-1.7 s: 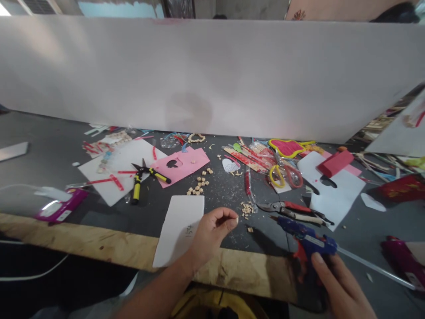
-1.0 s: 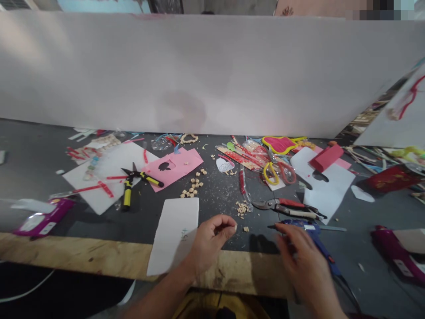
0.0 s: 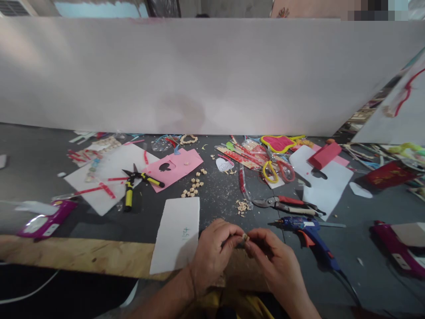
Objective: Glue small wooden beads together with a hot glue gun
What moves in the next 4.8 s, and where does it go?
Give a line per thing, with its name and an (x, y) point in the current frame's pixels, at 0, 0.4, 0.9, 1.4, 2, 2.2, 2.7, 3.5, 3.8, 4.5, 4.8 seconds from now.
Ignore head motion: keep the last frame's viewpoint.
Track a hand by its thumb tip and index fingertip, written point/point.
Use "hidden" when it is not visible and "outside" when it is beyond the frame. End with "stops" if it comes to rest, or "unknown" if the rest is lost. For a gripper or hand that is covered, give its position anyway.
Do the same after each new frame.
left hand: (239, 234)/(244, 238) (241, 236)/(246, 240) (242, 239)/(248, 242) (242, 241)/(247, 247) (241, 240)/(246, 246) (241, 239)/(246, 244) (240, 240)/(247, 244) (244, 243)/(242, 231) (248, 243)/(243, 230) (240, 237)/(242, 224) (243, 233)/(244, 222)
right hand: (248, 241)/(246, 239) (248, 244)/(246, 243) (249, 245)/(244, 241) (249, 247)/(244, 243) (253, 245)/(244, 237) (251, 247)/(244, 237) (249, 247)/(242, 241) (250, 248)/(244, 237) (251, 247)/(247, 247) (305, 242)/(306, 231) (314, 248)/(321, 241)

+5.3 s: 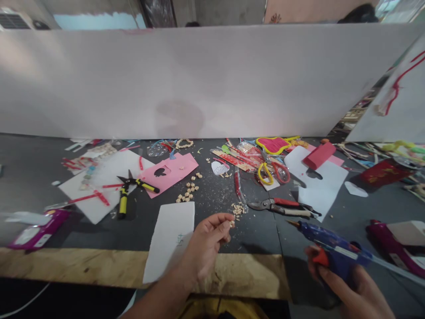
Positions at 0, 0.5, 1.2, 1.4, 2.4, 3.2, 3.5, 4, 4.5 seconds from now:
blue hot glue gun: (333, 247) (309, 251) (271, 258) (272, 258) (274, 259) (275, 261) (274, 261) (294, 240) (299, 228)
left hand: (232, 221)/(234, 219) (231, 221)/(231, 219) (227, 222)/(227, 222) (228, 223)/(227, 221) (228, 224)/(227, 222) (229, 225)/(228, 224) (229, 225)/(227, 223) (226, 223)/(224, 222) (230, 228)/(229, 226)

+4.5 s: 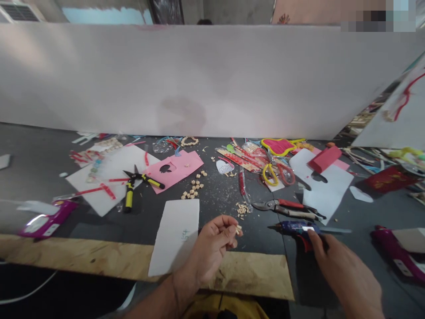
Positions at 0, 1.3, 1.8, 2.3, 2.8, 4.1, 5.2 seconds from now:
small glued wooden bead cluster: (238, 230) (253, 246) (251, 247) (251, 253) (253, 245) (250, 242) (249, 244)
left hand: (238, 226)/(236, 224) (254, 243)/(247, 232) (254, 244)/(247, 232) (254, 249)/(248, 233) (250, 248)/(249, 243) (249, 243)/(249, 244) (245, 243)/(249, 241)
right hand: (310, 232)/(315, 245) (262, 247)/(257, 251) (260, 249)/(253, 249) (258, 253)/(248, 251) (259, 249)/(253, 247) (254, 248)/(250, 241) (253, 250)/(252, 238)

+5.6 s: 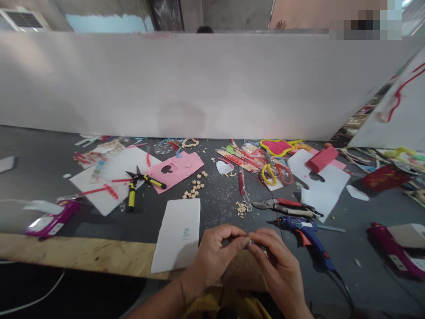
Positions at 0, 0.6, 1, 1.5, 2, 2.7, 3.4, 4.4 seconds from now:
small glued wooden bead cluster: (249, 242) (248, 238) (248, 238) (248, 238) (245, 235) (246, 235) (244, 236) (220, 201)
left hand: (246, 238)/(249, 239) (246, 235)/(248, 239) (246, 237)/(247, 240) (244, 237)/(248, 240) (244, 231)/(243, 240) (246, 238)/(247, 233) (242, 237)/(243, 235) (218, 201)/(223, 201)

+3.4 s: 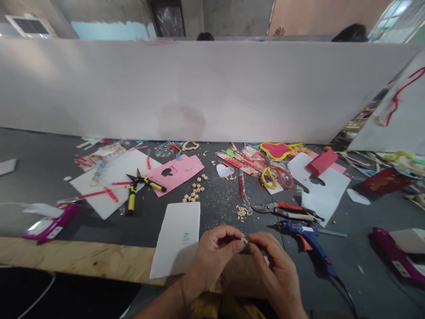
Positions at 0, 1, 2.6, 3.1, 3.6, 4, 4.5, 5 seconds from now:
blue hot glue gun: (307, 234) (307, 234) hidden (282, 239) (272, 243) stops
small glued wooden bead cluster: (244, 240) (220, 205) stops
left hand: (242, 241)/(243, 239) (218, 204)/(223, 204) (242, 244)/(247, 248) (234, 227)/(235, 223) (231, 223)/(231, 221) (231, 224)/(231, 222) stops

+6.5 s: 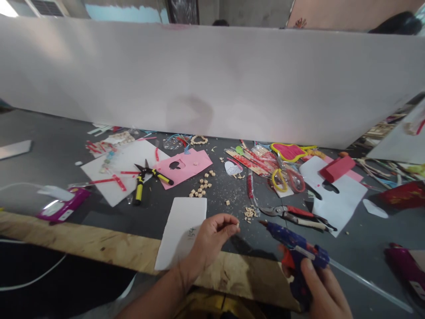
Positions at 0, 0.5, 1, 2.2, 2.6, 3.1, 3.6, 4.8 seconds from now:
blue hot glue gun: (298, 248) (315, 227) (315, 226) (313, 228) stops
small glued wooden bead cluster: (227, 202) (227, 202) (227, 202) hidden (234, 224) (242, 236) (248, 241) (247, 243)
tiny wooden bead: (238, 228) (226, 220) (226, 222) (217, 217) (229, 223) hidden hidden hidden
left hand: (238, 225)/(238, 224) (224, 217)/(224, 217) (226, 220)/(226, 219) (216, 217)/(217, 216) (227, 223)/(229, 222) (237, 233)/(241, 236) (243, 238)/(248, 243) (246, 242)/(244, 238)
right hand: (303, 258)/(295, 249) (317, 230)/(314, 239) (318, 232)/(324, 255) (231, 202)/(227, 204) (235, 222)/(234, 224) (244, 231)/(243, 236) (246, 242)/(247, 242) (252, 250)/(247, 245)

